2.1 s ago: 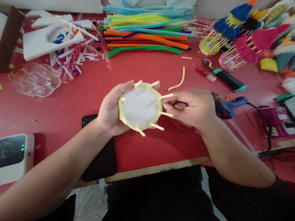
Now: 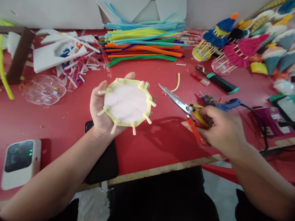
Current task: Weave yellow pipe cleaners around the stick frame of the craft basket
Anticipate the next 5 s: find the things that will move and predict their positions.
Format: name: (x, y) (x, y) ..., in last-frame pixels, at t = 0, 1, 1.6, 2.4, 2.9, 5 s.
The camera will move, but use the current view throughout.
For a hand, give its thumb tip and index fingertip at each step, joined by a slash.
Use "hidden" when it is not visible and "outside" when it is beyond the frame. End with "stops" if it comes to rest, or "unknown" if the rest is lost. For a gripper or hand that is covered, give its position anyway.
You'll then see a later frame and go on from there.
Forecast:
round stick-frame craft basket: (128, 103) (130, 106) (135, 110) (138, 117) (138, 115) (127, 107)
scissors with red and yellow handles: (190, 112) (182, 116) (189, 114) (194, 116) (190, 114) (174, 123)
left hand: (105, 79)/(129, 79) (113, 80)/(134, 84) (124, 85)/(143, 91) (130, 93)/(149, 98) (132, 95)/(149, 100) (111, 82)/(138, 85)
right hand: (184, 120)/(200, 121) (175, 125)/(182, 118) (189, 120)/(198, 118) (201, 119)/(205, 115) (196, 112)/(199, 114) (161, 67)/(168, 68)

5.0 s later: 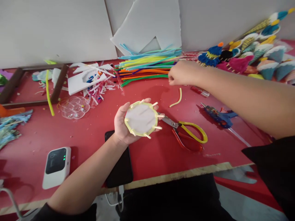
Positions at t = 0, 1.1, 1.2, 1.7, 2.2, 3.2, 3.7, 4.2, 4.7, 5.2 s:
round stick-frame craft basket: (142, 118) (150, 125) (150, 124) (155, 113) (167, 127) (168, 132) (170, 132) (163, 132) (161, 135) (159, 136)
left hand: (130, 101)/(149, 101) (141, 103)/(159, 113) (140, 103)/(157, 112) (143, 105)/(147, 106) (162, 116)/(160, 127) (165, 119)/(164, 128) (165, 121)/(164, 130) (163, 116)/(166, 121) stops
right hand: (165, 83)/(171, 83) (161, 123)/(161, 120) (162, 124)/(163, 121) (168, 115)/(169, 114) (173, 113)/(171, 116) (176, 119)/(175, 122) (179, 116)/(169, 116) (172, 116)/(169, 115) (169, 127)/(168, 124) (168, 129)/(166, 127)

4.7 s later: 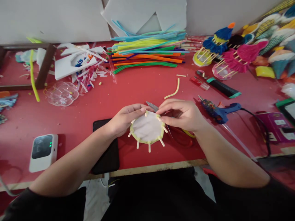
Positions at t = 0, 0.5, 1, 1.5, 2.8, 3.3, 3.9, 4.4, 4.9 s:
round stick-frame craft basket: (147, 128) (146, 128) (146, 136) (145, 138) (150, 124) (149, 122) (147, 111) (149, 114) (151, 120)
left hand: (151, 110)/(154, 113) (152, 110)/(154, 114) (154, 118)/(156, 123) (154, 120)/(156, 125) (153, 108)/(149, 116) (150, 106)/(150, 113) (137, 96)/(143, 97) (142, 99)/(149, 102) (148, 106)/(153, 109)
right hand: (157, 120)/(156, 117) (156, 122)/(154, 120) (157, 129)/(155, 130) (157, 133)/(154, 133) (160, 114)/(158, 114) (158, 111)/(159, 112) (166, 99)/(164, 99) (161, 106)/(162, 108) (161, 108)/(163, 114)

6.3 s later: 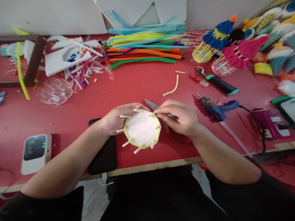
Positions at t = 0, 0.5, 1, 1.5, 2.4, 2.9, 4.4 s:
round stick-frame craft basket: (142, 128) (142, 129) (143, 130) (140, 120) (136, 106) (135, 104) (131, 85)
short curved pale yellow pipe cleaner piece: (175, 88) (175, 88) (175, 88) (175, 88) (164, 68) hidden hidden
right hand: (157, 117)/(152, 118) (158, 120)/(153, 121) (170, 105)/(173, 113) (128, 82)/(138, 90) (161, 64)/(157, 65) (120, 44)/(119, 45) (145, 54)/(139, 46)

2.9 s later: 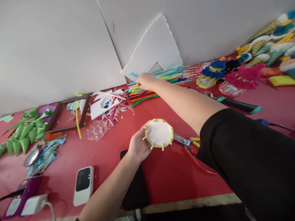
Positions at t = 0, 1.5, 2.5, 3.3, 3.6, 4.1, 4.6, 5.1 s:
round stick-frame craft basket: (159, 133) (153, 118) (159, 121) (156, 118) (157, 118) (157, 117) (146, 115) (147, 118)
bright yellow pipe cleaner: hidden (172, 115) (191, 129) (183, 129) (181, 125) (182, 123) (160, 80) (148, 90)
left hand: (150, 127)/(151, 125) (145, 125)/(145, 119) (154, 130)/(150, 117) (158, 129)/(145, 113) (159, 131)/(145, 113) (158, 130)/(145, 113) (147, 128)/(136, 115) (147, 128)/(138, 118)
right hand: (140, 87)/(138, 88) (166, 107)/(160, 100) (167, 130)/(162, 132) (171, 127)/(169, 126) (177, 122)/(174, 122) (183, 117)/(177, 119) (159, 77)/(154, 79) (143, 87)/(141, 88)

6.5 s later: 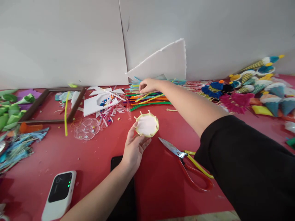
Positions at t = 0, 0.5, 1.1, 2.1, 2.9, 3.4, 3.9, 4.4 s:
round stick-frame craft basket: (147, 125) (147, 124) (146, 125) (146, 124) (147, 124) (146, 124) (152, 124) (161, 128)
long pale yellow pipe cleaner: (147, 91) (144, 82) (160, 44) (247, 38) (210, 47) (196, 50) (194, 170) (201, 149)
white foam board with triangular notch: (162, 63) (163, 62) (164, 65) (162, 68) (162, 62) (163, 59) (170, 60) (170, 60)
left hand: (145, 135)/(136, 123) (144, 135)/(137, 123) (144, 135)/(136, 123) (144, 136)/(137, 122) (144, 135)/(136, 122) (145, 135)/(134, 122) (150, 133)/(147, 130) (159, 138)/(158, 135)
right hand: (142, 96)/(139, 95) (139, 85)/(139, 84) (149, 30)/(147, 29) (182, 70)/(186, 57) unknown

